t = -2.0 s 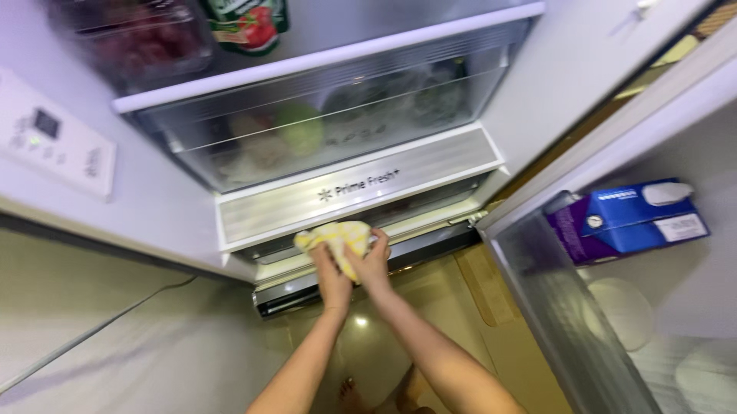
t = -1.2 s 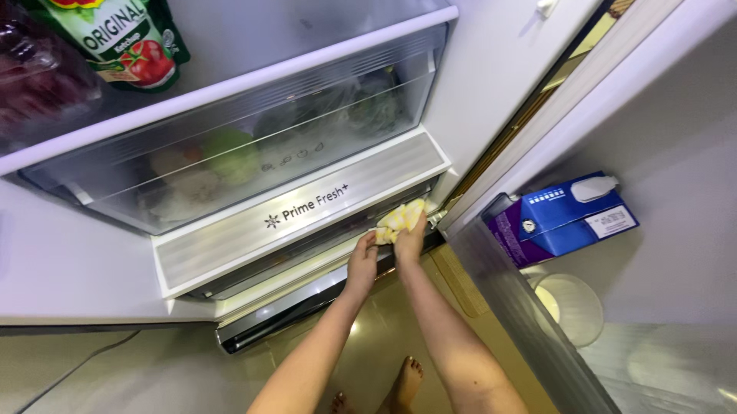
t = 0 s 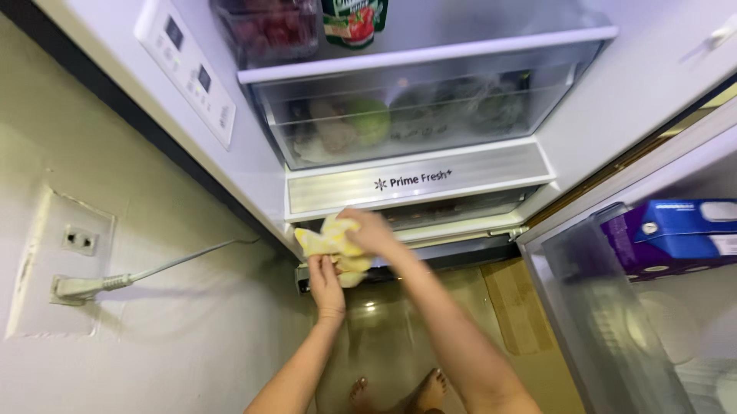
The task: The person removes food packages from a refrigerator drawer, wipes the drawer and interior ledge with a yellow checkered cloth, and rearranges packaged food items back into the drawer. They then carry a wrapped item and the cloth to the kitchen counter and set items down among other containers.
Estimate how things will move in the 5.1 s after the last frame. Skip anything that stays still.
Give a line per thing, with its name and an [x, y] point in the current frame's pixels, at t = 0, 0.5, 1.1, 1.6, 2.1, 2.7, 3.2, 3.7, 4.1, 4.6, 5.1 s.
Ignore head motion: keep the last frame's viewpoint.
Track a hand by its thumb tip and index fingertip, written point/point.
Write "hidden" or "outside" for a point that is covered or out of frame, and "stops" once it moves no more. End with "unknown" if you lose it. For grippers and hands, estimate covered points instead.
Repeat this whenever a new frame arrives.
yellow checkered cloth: [334, 244] [528, 1] [502, 27] [481, 151] [467, 106] [469, 14] [462, 58] stops
white fridge drawer with clear front: [417, 214] [417, 214] [417, 214] [414, 223] [412, 226] [416, 224] [420, 256] [429, 304] stops
left hand: [327, 258]/[330, 256] [399, 165]/[392, 163] [386, 222]/[390, 221] [370, 202]/[376, 204] [376, 216]/[379, 221] [377, 215]/[385, 220] [378, 244]/[385, 246] [387, 289]/[393, 292] [400, 288]/[405, 287] [388, 256]/[389, 260] [388, 239]/[380, 241]
right hand: [349, 234]/[340, 219] [580, 33]/outside [429, 203]/[432, 201] [527, 148]/[524, 136] [494, 114]/[507, 77] [510, 53]/[535, 48] [424, 246]/[423, 234] [450, 289]/[434, 276] [419, 256]/[428, 240] stops

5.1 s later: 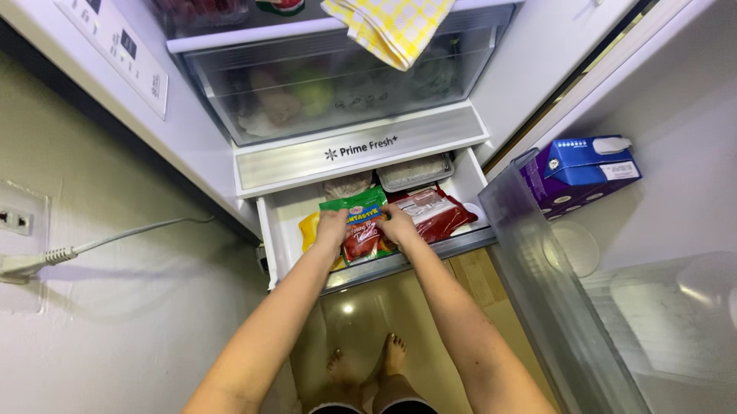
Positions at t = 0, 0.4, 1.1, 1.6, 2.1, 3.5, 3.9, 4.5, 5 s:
green tocino packet: [357, 224] [358, 225] [333, 209] [383, 198] [433, 175] [443, 168] stops
red sweet ham packet: [435, 214] [435, 214] [435, 214] [435, 214] [435, 214] [386, 199] [383, 211] [381, 215] [379, 206]
left hand: [347, 210]/[340, 213] [340, 231]/[313, 232] [300, 206]/[304, 204] [360, 198]/[358, 196] [401, 204]/[401, 188] [346, 176]/[351, 190] [388, 229]/[383, 197] [377, 217]/[375, 189] [355, 199]/[332, 185]
right hand: [377, 222]/[382, 209] [376, 221]/[379, 209] [398, 192]/[396, 191] [408, 198]/[416, 188] [441, 189]/[463, 173] [404, 203]/[401, 186] [397, 207]/[392, 202] [388, 212]/[386, 196] [403, 187]/[406, 189]

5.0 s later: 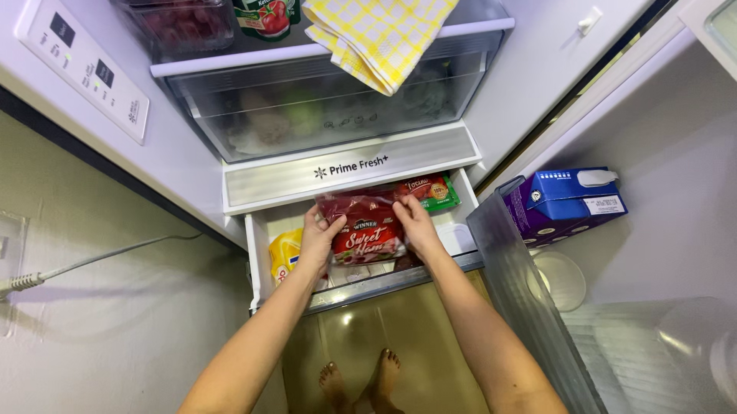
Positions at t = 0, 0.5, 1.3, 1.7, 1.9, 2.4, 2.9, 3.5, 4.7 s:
red sweet ham packet: [365, 228] [361, 225] [366, 248] [374, 245] [375, 241] [366, 235] [393, 217] [401, 211] hidden
left hand: [343, 218]/[322, 203] [331, 210]/[328, 212] [346, 236]/[340, 233] [350, 224]/[351, 220] [351, 218]/[353, 217] [334, 218]/[335, 220] [371, 193]/[365, 191] [382, 182]/[377, 180] [411, 266]/[404, 245]
right hand: [394, 206]/[397, 208] [397, 205]/[401, 202] [374, 229]/[375, 225] [387, 218]/[389, 213] [392, 220]/[392, 211] [431, 193]/[427, 196] [417, 206]/[415, 205] [413, 215]/[422, 213] [438, 228]/[447, 220]

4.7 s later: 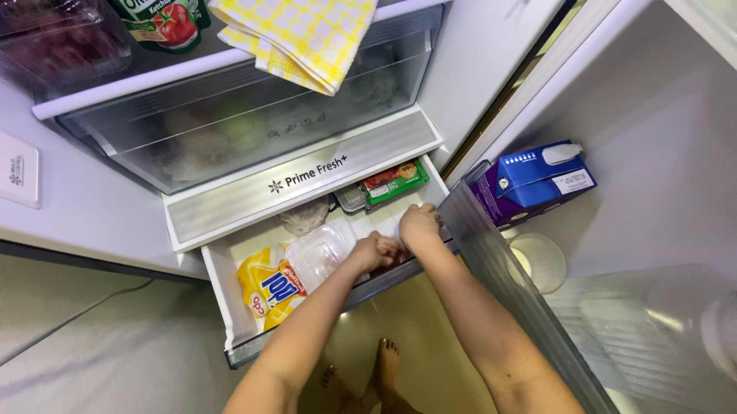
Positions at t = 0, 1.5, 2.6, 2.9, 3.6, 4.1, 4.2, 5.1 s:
yellow hotdog packet: [273, 286] [273, 286] [263, 279] [268, 280] [252, 283] [263, 277] [269, 277] [317, 234]
small dark red meat packet: [393, 251] [279, 227] [263, 230] stops
tub with white lid: hidden [335, 253] [306, 238] [301, 243] [207, 192] [182, 212] stops
left hand: [391, 263]/[382, 241] [263, 217]/[256, 220] [307, 276]/[269, 259] [299, 270]/[242, 252] [277, 259]/[260, 245] [249, 244]/[264, 234] [257, 237]/[276, 227] [336, 239]/[316, 215]
right hand: [413, 219]/[420, 208] [313, 248]/[341, 212] [315, 205]/[317, 221] [304, 209]/[315, 215] [184, 187]/[223, 149] [289, 219]/[299, 218] [298, 220]/[290, 228] [328, 204]/[332, 191]

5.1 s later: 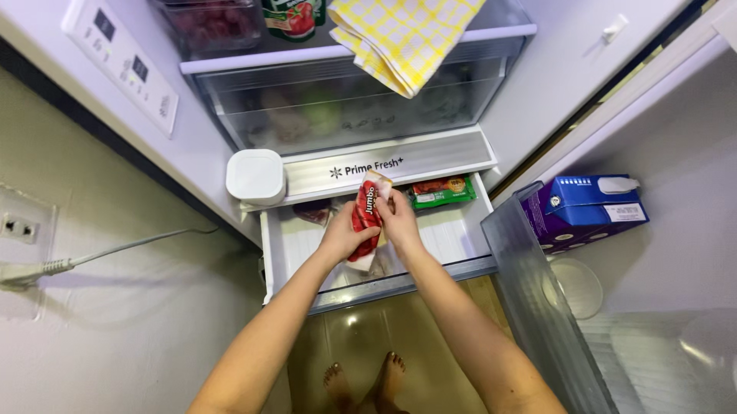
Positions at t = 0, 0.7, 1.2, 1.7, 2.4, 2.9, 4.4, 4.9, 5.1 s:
yellow hotdog packet: [367, 219] [402, 235] [380, 226] [413, 232] [425, 257] [434, 254] [442, 231] [437, 246] [439, 245]
clear plastic tray: [368, 267] [368, 267] [368, 267] [368, 267] [368, 267] [377, 248] [417, 248] stops
left hand: [378, 232]/[363, 207] [402, 253]/[398, 228] [385, 242]/[377, 218] [411, 255]/[409, 225] [406, 249]/[399, 232] [355, 242]/[347, 237] [401, 241]/[404, 226] [390, 209]/[377, 202] [395, 205]/[381, 195]
right hand: [376, 200]/[382, 189] [445, 190]/[439, 195] [432, 184]/[429, 186] [446, 200]/[458, 193] [426, 260]/[429, 243] [423, 274]/[421, 252] [435, 231]/[436, 219] [442, 250]/[442, 224] [447, 260]/[446, 243]

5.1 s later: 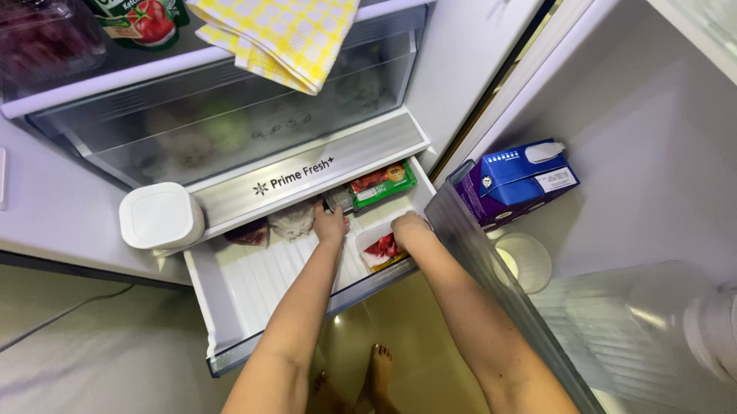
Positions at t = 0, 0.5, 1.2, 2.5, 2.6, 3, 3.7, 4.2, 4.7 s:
green tocino packet: [382, 183] [382, 183] [385, 199] stops
small dark red meat packet: [249, 233] [249, 233] [249, 233] [249, 233] [249, 233] [249, 233] [264, 239] [336, 274] [335, 281]
clear food container with black latches: [340, 201] [343, 209] stops
meat in clear plastic bag: [293, 221] [293, 221] [293, 221] [303, 249] [300, 254] [289, 272] [263, 290] [243, 287] [248, 287]
left hand: [340, 206]/[324, 199] [345, 218]/[326, 213] [350, 232]/[326, 207] [302, 259]/[283, 255] [305, 258]/[301, 262] [292, 267]/[273, 263] [247, 288]/[255, 263] [293, 263]/[300, 244] [287, 260]/[286, 237]
right hand: [404, 253]/[399, 235] [396, 239]/[396, 226] [384, 205]/[385, 194] [303, 241]/[319, 216] [309, 250]/[317, 225] [293, 249]/[308, 243] [275, 258]/[264, 228] [344, 289]/[321, 266] [311, 242]/[327, 211]

